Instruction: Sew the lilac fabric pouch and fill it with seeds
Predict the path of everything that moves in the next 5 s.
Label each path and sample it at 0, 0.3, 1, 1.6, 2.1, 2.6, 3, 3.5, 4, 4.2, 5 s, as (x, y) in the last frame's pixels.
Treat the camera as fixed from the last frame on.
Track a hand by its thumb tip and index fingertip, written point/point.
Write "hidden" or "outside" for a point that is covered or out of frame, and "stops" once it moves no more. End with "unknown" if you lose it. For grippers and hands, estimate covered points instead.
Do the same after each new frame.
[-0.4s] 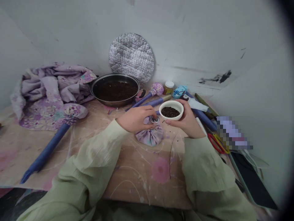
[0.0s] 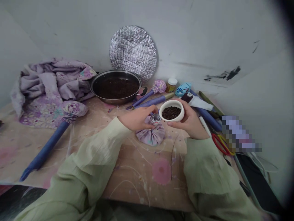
small white cup of seeds: (172, 112) (173, 112) (185, 109) (186, 110) (179, 112) (176, 114) (174, 115) (175, 113) (173, 110) stops
left hand: (155, 128)/(160, 116) (154, 124)/(154, 123) (155, 124)/(153, 120) (156, 127)/(159, 122) (155, 125)/(151, 124) (156, 125)/(160, 123) (157, 125)/(161, 124) (157, 125)/(162, 121) (158, 125)/(164, 111) (160, 126)/(165, 112) (160, 125)/(164, 116)
right hand: (167, 124)/(172, 100) (169, 123)/(174, 101) (178, 120)/(184, 98) (179, 122)/(184, 99) (174, 124)/(181, 101) (170, 127)/(178, 103) (168, 124)/(179, 107) (171, 122)/(180, 105) (170, 120)/(176, 102) (171, 120)/(175, 102) (169, 122)/(173, 102)

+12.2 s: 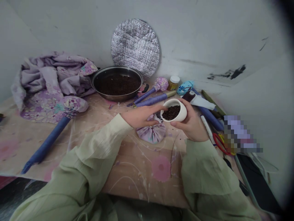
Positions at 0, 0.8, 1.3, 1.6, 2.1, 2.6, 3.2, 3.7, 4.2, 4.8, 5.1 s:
left hand: (160, 124)/(170, 112) (159, 123)/(165, 113) (159, 124)/(167, 111) (159, 124)/(167, 113) (158, 123)/(164, 113) (159, 124)/(166, 113) (159, 124)/(165, 115) (160, 124)/(162, 120) (160, 123)/(161, 124) (160, 125)/(160, 122) (160, 123)/(161, 121)
right hand: (169, 124)/(176, 101) (171, 124)/(176, 100) (170, 124)/(176, 101) (169, 125)/(176, 101) (168, 124)/(176, 101) (168, 125)/(175, 101) (169, 125)/(176, 101) (172, 122)/(179, 100) stops

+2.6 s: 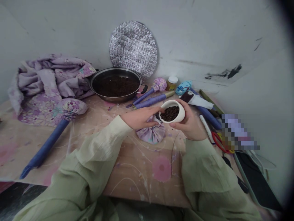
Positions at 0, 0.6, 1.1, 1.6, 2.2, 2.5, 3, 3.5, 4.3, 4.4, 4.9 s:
small white cup of seeds: (172, 112) (173, 112) (176, 110) (178, 109) (177, 110) (176, 110) (176, 110) stops
left hand: (159, 125)/(165, 114) (159, 125)/(164, 116) (159, 124)/(161, 120) (160, 124)/(160, 125) (159, 125)/(160, 123) (160, 124)/(160, 122) (159, 122)/(160, 120) (161, 123)/(161, 112) (160, 124)/(165, 112) (159, 124)/(164, 113) (160, 124)/(163, 113)
right hand: (168, 125)/(174, 102) (169, 125)/(175, 101) (171, 122)/(178, 100) (174, 121)/(181, 98) (173, 122)/(180, 99) (173, 122)/(180, 99) (171, 122)/(179, 99) (170, 121)/(177, 99) stops

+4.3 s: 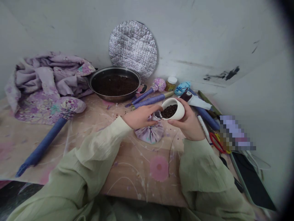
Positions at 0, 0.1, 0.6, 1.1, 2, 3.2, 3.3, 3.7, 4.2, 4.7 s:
left hand: (158, 123)/(163, 112) (157, 123)/(163, 113) (158, 123)/(162, 113) (158, 124)/(162, 113) (159, 124)/(165, 113) (160, 125)/(166, 114) (160, 125)/(164, 115) (160, 125)/(167, 111) (160, 125)/(167, 108) (160, 125)/(168, 108)

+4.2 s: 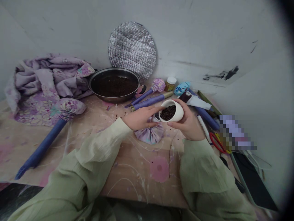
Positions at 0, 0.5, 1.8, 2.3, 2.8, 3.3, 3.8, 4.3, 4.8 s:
left hand: (160, 125)/(167, 108) (160, 126)/(168, 108) (159, 125)/(167, 110) (160, 126)/(167, 110) (159, 126)/(166, 111) (158, 125)/(166, 110) (159, 126)/(165, 113) (159, 125)/(164, 113) (159, 126)/(163, 116)

